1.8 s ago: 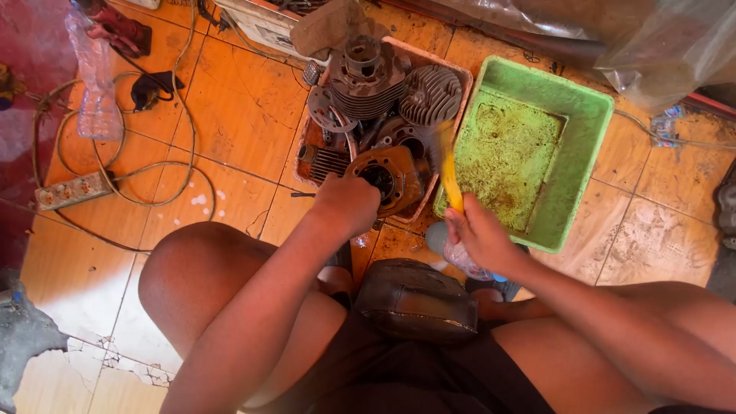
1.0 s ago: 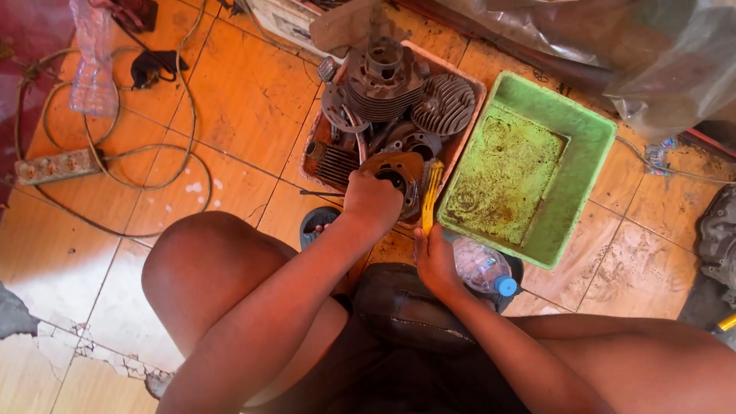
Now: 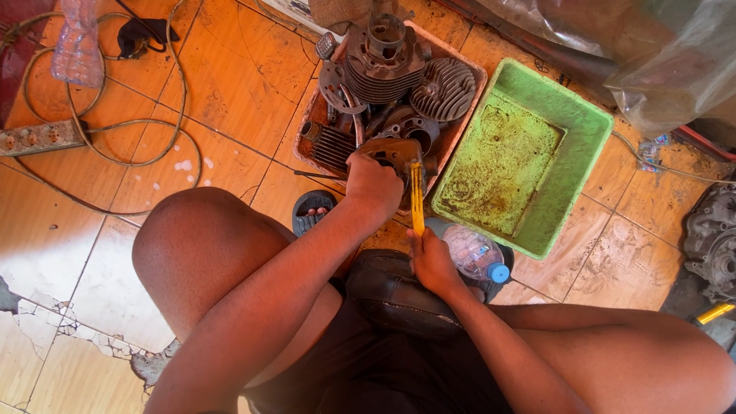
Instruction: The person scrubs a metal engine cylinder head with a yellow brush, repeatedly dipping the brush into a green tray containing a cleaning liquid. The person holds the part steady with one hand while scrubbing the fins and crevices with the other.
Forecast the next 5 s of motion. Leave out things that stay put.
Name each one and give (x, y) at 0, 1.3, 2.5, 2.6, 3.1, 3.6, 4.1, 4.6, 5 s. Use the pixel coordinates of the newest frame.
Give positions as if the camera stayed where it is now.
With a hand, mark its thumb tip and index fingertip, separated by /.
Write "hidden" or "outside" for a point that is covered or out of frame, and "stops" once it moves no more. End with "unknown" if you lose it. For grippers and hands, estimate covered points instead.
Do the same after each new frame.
yellow wire brush: (417, 210) (428, 211) (436, 223) (428, 209) (429, 190) (479, 152) (425, 174) (423, 222) (432, 205)
left hand: (373, 190)/(373, 194) (407, 152)/(389, 151) (401, 179)/(383, 174) (400, 181)/(386, 176) (373, 184)/(377, 180) (377, 185)/(369, 182) (377, 186)/(371, 183) (383, 183)/(380, 182) (381, 182)/(380, 180)
right hand: (412, 229)/(412, 251) (422, 234)/(418, 257) (429, 236)/(423, 250) (420, 222)/(413, 238) (421, 203)/(414, 217) (471, 161)/(458, 173) (422, 197)/(416, 211) (417, 238)/(413, 259) (432, 219)/(426, 237)

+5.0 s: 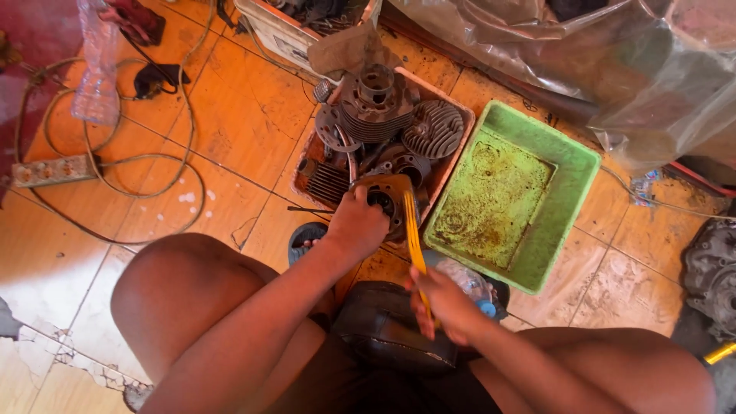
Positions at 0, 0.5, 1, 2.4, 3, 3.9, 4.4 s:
yellow wire brush: (416, 253) (466, 177) (511, 207) (439, 238) (421, 206) (467, 221) (520, 223)
finned engine cylinder with brown flange: (385, 207) (389, 206) (395, 212) (381, 215) (378, 220) (391, 213) (397, 199)
left hand: (370, 227)/(369, 225) (376, 226)/(375, 221) (383, 229)/(375, 231) (386, 255)/(381, 230) (380, 255)/(381, 250) (404, 234)/(409, 223) (395, 178)/(386, 194)
right hand: (416, 267)/(410, 284) (455, 192)/(446, 203) (511, 258)/(522, 255) (462, 259)/(456, 251) (446, 232)/(436, 224) (482, 243)/(474, 224) (528, 239)/(530, 207)

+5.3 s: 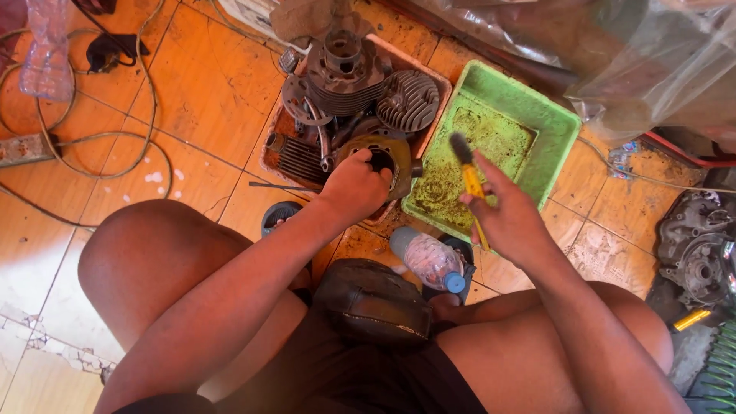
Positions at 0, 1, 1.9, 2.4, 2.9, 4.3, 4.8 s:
yellow wire brush: (473, 186) (428, 206) (427, 198) (422, 190) (429, 194) (413, 169) (426, 162)
left hand: (361, 182)/(380, 171) (363, 194)/(370, 186) (370, 193)/(375, 189) (367, 193)/(375, 185) (366, 193)/(372, 190) (369, 212)/(378, 184) (372, 211)/(374, 191)
right hand: (474, 196)/(477, 152) (426, 201)/(427, 188) (423, 189)/(419, 181) (415, 184)/(413, 186) (427, 195)/(419, 186) (425, 212)/(426, 165) (477, 187)/(433, 157)

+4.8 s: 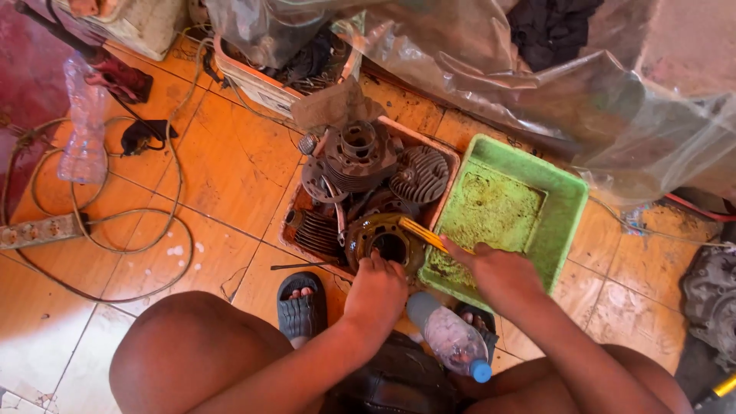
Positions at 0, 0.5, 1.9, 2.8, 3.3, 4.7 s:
yellow wire brush: (438, 243) (446, 221) (423, 245) (436, 275) (440, 275) (408, 225)
right hand: (491, 270)/(445, 238) (465, 233)/(450, 226) (445, 286)/(428, 247) (462, 313)/(447, 277) (461, 313)/(453, 283) (428, 258)/(415, 224)

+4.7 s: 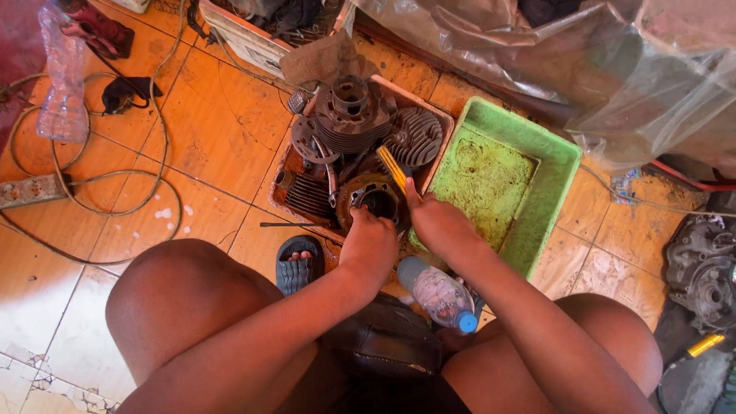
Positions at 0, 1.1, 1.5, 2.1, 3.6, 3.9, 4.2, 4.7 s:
yellow wire brush: (403, 183) (408, 193) (418, 200) (420, 199) (418, 175) (421, 170) (396, 178) (390, 176)
left hand: (366, 245)/(373, 229) (365, 241)/(372, 226) (371, 247)/(377, 231) (369, 253)/(374, 237) (384, 261)/(380, 242) (386, 262)/(383, 242) (383, 268)/(378, 246) (381, 270)/(379, 246)
right hand: (422, 216)/(409, 183) (423, 226)/(416, 191) (443, 228)/(432, 211) (450, 220)/(428, 203) (420, 172)/(414, 168) (420, 169)/(419, 166) (393, 179)/(390, 178) (391, 175)/(384, 170)

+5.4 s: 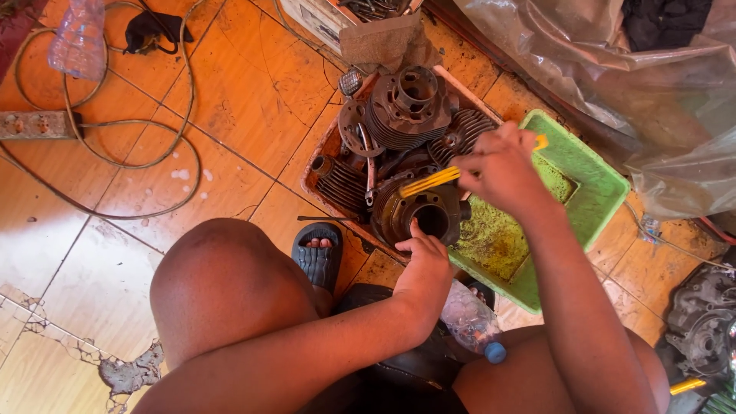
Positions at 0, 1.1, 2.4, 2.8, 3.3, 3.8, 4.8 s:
yellow wire brush: (466, 168) (446, 174) (445, 175) (463, 204) (450, 198) (475, 272) (518, 296)
finned engine cylinder with brown flange: (420, 212) (420, 211) (413, 215) (411, 210) (413, 210) (417, 207) (441, 213)
left hand: (424, 276)/(424, 249) (421, 276)/(421, 250) (423, 258)/(416, 251) (419, 253)/(411, 247) (418, 250)/(408, 244) (425, 246)/(417, 244) (444, 214)/(435, 215)
right hand: (466, 171)/(461, 164) (446, 175)/(436, 169) (440, 174)/(436, 173) (474, 220)/(470, 210) (457, 207)/(457, 214) (477, 276)/(479, 284) (528, 304)/(535, 301)

